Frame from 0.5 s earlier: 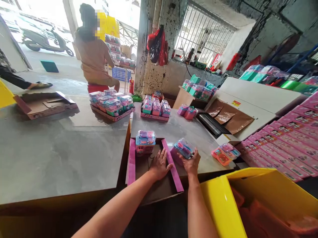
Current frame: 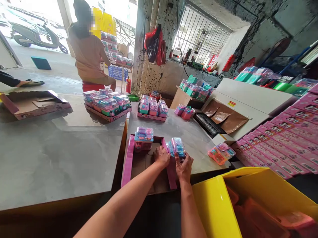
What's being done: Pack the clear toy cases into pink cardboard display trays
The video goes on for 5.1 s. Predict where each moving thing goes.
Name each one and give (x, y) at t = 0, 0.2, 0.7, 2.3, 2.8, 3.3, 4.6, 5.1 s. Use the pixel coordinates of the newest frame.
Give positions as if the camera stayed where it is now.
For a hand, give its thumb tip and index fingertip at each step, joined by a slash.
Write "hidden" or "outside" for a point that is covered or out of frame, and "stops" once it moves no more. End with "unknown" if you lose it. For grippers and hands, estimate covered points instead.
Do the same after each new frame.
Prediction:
pink cardboard display tray: (148, 165) (146, 162) (139, 153) (136, 155) (136, 156) stops
clear toy case, blue and pink: (176, 149) (181, 149) (181, 152) (171, 139) (167, 138) (160, 139) (164, 141) (162, 141)
left hand: (168, 153)/(166, 151) (170, 153)/(168, 150) (166, 153)/(167, 151) (164, 158)/(166, 154) stops
right hand: (175, 154)/(183, 152) (180, 155)/(187, 157) (181, 153)/(186, 159) (173, 141)/(182, 140) (165, 140)/(173, 126) (162, 145)/(159, 135) (170, 145)/(169, 134) (160, 147)/(159, 136)

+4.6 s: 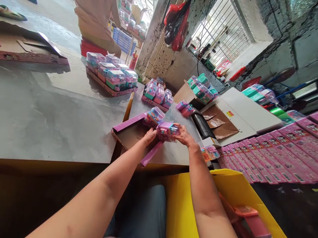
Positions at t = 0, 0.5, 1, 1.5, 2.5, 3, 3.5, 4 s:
pink cardboard display tray: (137, 139) (137, 139) (140, 143) (140, 143) (142, 142) (142, 142) (144, 142) (141, 143)
right hand: (171, 136)/(172, 126) (160, 136)/(162, 125) (163, 135)/(161, 123) (164, 135)/(161, 123) (161, 130)/(162, 125) (159, 130)/(155, 128) (155, 135)/(149, 131) (148, 141)/(151, 134)

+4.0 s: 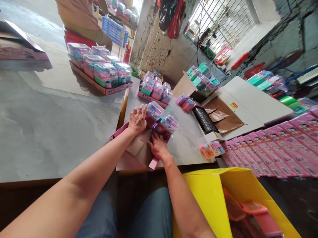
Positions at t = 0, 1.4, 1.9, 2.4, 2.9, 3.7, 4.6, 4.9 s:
pink cardboard display tray: (140, 145) (152, 146) (160, 144) stops
clear toy case, blue and pink: (168, 126) (168, 126) (167, 121) stops
clear toy case, coral pink base: hidden hidden hidden hidden hidden hidden (278, 200) (303, 225)
left hand: (146, 121)/(146, 106) (158, 131)/(163, 122) (160, 123)/(163, 112) (148, 138)/(149, 130) (175, 148)/(169, 146) (241, 219)/(243, 203) (291, 205)/(278, 198) outside
right hand: (148, 142)/(151, 134) (160, 136)/(160, 129) (170, 124)/(174, 117) (161, 138)/(161, 136) (203, 141)/(205, 145) (233, 204)/(240, 193) (286, 235)/(270, 211) outside/(307, 233)

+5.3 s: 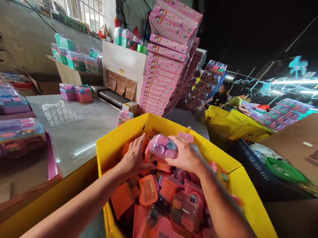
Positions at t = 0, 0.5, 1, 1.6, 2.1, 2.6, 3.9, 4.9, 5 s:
pink cardboard display tray: (25, 169) (25, 169) (25, 169) (25, 169) (25, 169) (25, 169) (25, 169) outside outside
clear toy case, coral pink base: (161, 148) (111, 125) (118, 125) (123, 129) (84, 132) hidden hidden outside outside
clear toy case, coral pink base: hidden hidden hidden hidden (163, 133) (94, 136) outside stops
left hand: (154, 164)/(147, 138) (126, 129)/(114, 123) (129, 130)/(119, 123) (122, 124)/(126, 126) (104, 141)/(96, 127) outside outside outside outside
right hand: (167, 158)/(166, 139) (148, 138)/(154, 132) (154, 137)/(159, 130) (153, 139)/(160, 134) (165, 142)/(165, 119) (102, 151)/(86, 99) outside unknown

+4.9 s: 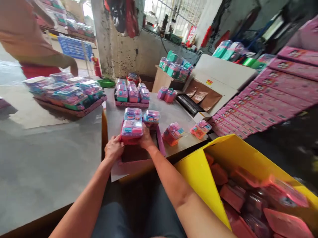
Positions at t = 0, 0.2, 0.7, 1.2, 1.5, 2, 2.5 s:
clear toy case, coral pink base: (173, 134) (173, 134) (177, 136) (180, 129) (163, 130) (160, 131) (158, 131)
left hand: (122, 142)/(123, 139) (122, 138)/(118, 130) (179, 146)/(169, 130) (176, 137)/(170, 112) (161, 144)/(154, 131) (145, 139)/(147, 132) (141, 134)/(141, 122)

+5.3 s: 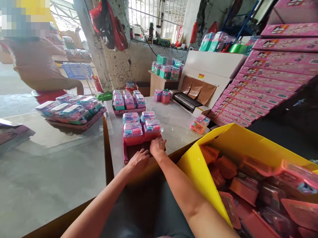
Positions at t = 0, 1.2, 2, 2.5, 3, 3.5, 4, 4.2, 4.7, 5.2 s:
pink cardboard display tray: (142, 147) (143, 146) (145, 150) (142, 150) (122, 148) (122, 148) (142, 151) (143, 150) (141, 149) (143, 147)
clear toy case, coral pink base: (133, 134) (132, 134) (141, 133) (138, 135) (150, 149) (148, 149) (136, 133) (138, 136) (135, 134) (135, 134)
left hand: (146, 162)/(149, 163) (124, 156)/(127, 153) (125, 155)/(127, 153) (124, 154)/(126, 151) (126, 156)/(137, 147) (124, 153)/(130, 143) (126, 147)/(125, 142) (123, 149)/(124, 142) (124, 147)/(120, 139) (140, 136)/(143, 126)
right hand: (153, 143)/(153, 142) (132, 147)/(129, 140) (134, 126)/(135, 124) (126, 126)/(131, 128) (134, 136)/(142, 139) (142, 147)/(141, 133) (134, 138)/(135, 123) (137, 139)/(134, 126) (140, 138)/(133, 120) (154, 138)/(146, 122)

